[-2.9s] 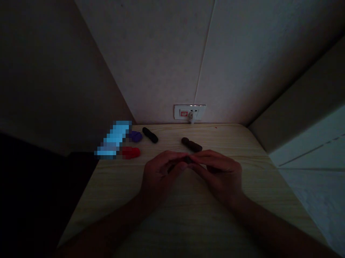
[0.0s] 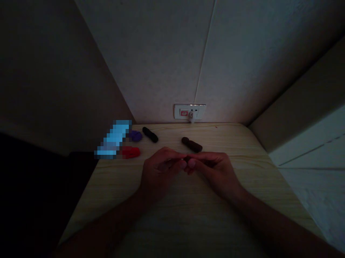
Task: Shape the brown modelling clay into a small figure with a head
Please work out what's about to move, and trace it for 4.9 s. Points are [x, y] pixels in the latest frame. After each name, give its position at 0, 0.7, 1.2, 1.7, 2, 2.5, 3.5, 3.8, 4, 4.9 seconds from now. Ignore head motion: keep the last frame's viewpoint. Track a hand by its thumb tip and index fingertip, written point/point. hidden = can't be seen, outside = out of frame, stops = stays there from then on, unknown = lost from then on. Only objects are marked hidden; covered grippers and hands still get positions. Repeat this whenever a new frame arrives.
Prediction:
small brown clay piece: [187, 159] [187, 159] [187, 157] [187, 158] [191, 154] [198, 155] [190, 172] [191, 171] [190, 170] [199, 158]
left hand: [185, 162]/[187, 158] [184, 162]/[186, 158] [183, 161]/[186, 157] [183, 160]/[186, 157] [179, 157]/[183, 153] [174, 151]/[173, 150] [191, 177]/[184, 166] [192, 174]/[184, 166] [193, 174]/[184, 165] [175, 150]/[174, 151]
right hand: [187, 163]/[185, 158] [187, 162]/[188, 154] [187, 162]/[187, 154] [186, 165]/[189, 155] [193, 156]/[192, 149] [201, 152]/[194, 151] [191, 176]/[187, 170] [190, 175]/[187, 172] [190, 171]/[185, 168] [202, 156]/[195, 152]

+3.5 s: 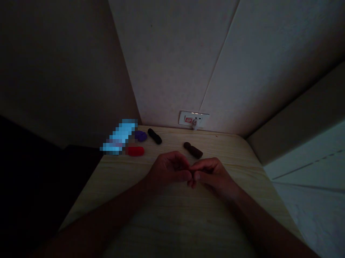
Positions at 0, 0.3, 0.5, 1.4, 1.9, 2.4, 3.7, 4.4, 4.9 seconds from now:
brown clay figure with round head: [193, 150] [193, 150] [193, 150] [193, 150] [192, 149] [186, 144] [184, 154] stops
small brown clay piece: [192, 173] [193, 173] [193, 172] [201, 161] hidden hidden [191, 156] stops
left hand: [194, 177]/[186, 168] [194, 175]/[186, 168] [196, 175]/[187, 167] [180, 152]/[178, 154] [176, 143]/[175, 146] [190, 149]/[190, 148] [184, 156]/[188, 151] stops
right hand: [193, 176]/[189, 171] [193, 176]/[189, 173] [193, 172]/[188, 169] [205, 160]/[198, 156] [193, 160]/[191, 159] [188, 161]/[185, 157] [193, 158]/[192, 155] [191, 162]/[192, 156] [190, 166]/[190, 156]

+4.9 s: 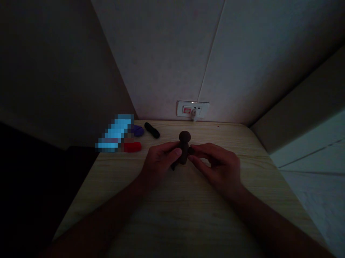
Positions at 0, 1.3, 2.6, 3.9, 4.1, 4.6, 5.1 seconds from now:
left hand: [182, 149]/[187, 145] [183, 150]/[188, 146] [185, 152]/[189, 147] [185, 150]/[189, 146] [182, 149]/[189, 150] [181, 148]/[188, 156] [183, 150]/[190, 155]

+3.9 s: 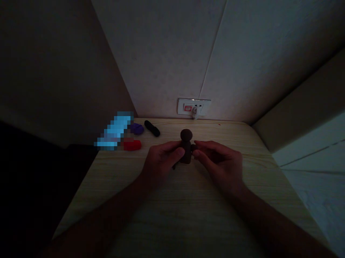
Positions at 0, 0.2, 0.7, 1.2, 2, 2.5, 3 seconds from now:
left hand: [185, 149]/[189, 145] [183, 147]/[190, 149] [182, 146]/[189, 155] [184, 149]/[191, 153] [187, 152]/[187, 145] [188, 151]/[189, 145] [183, 146]/[189, 151]

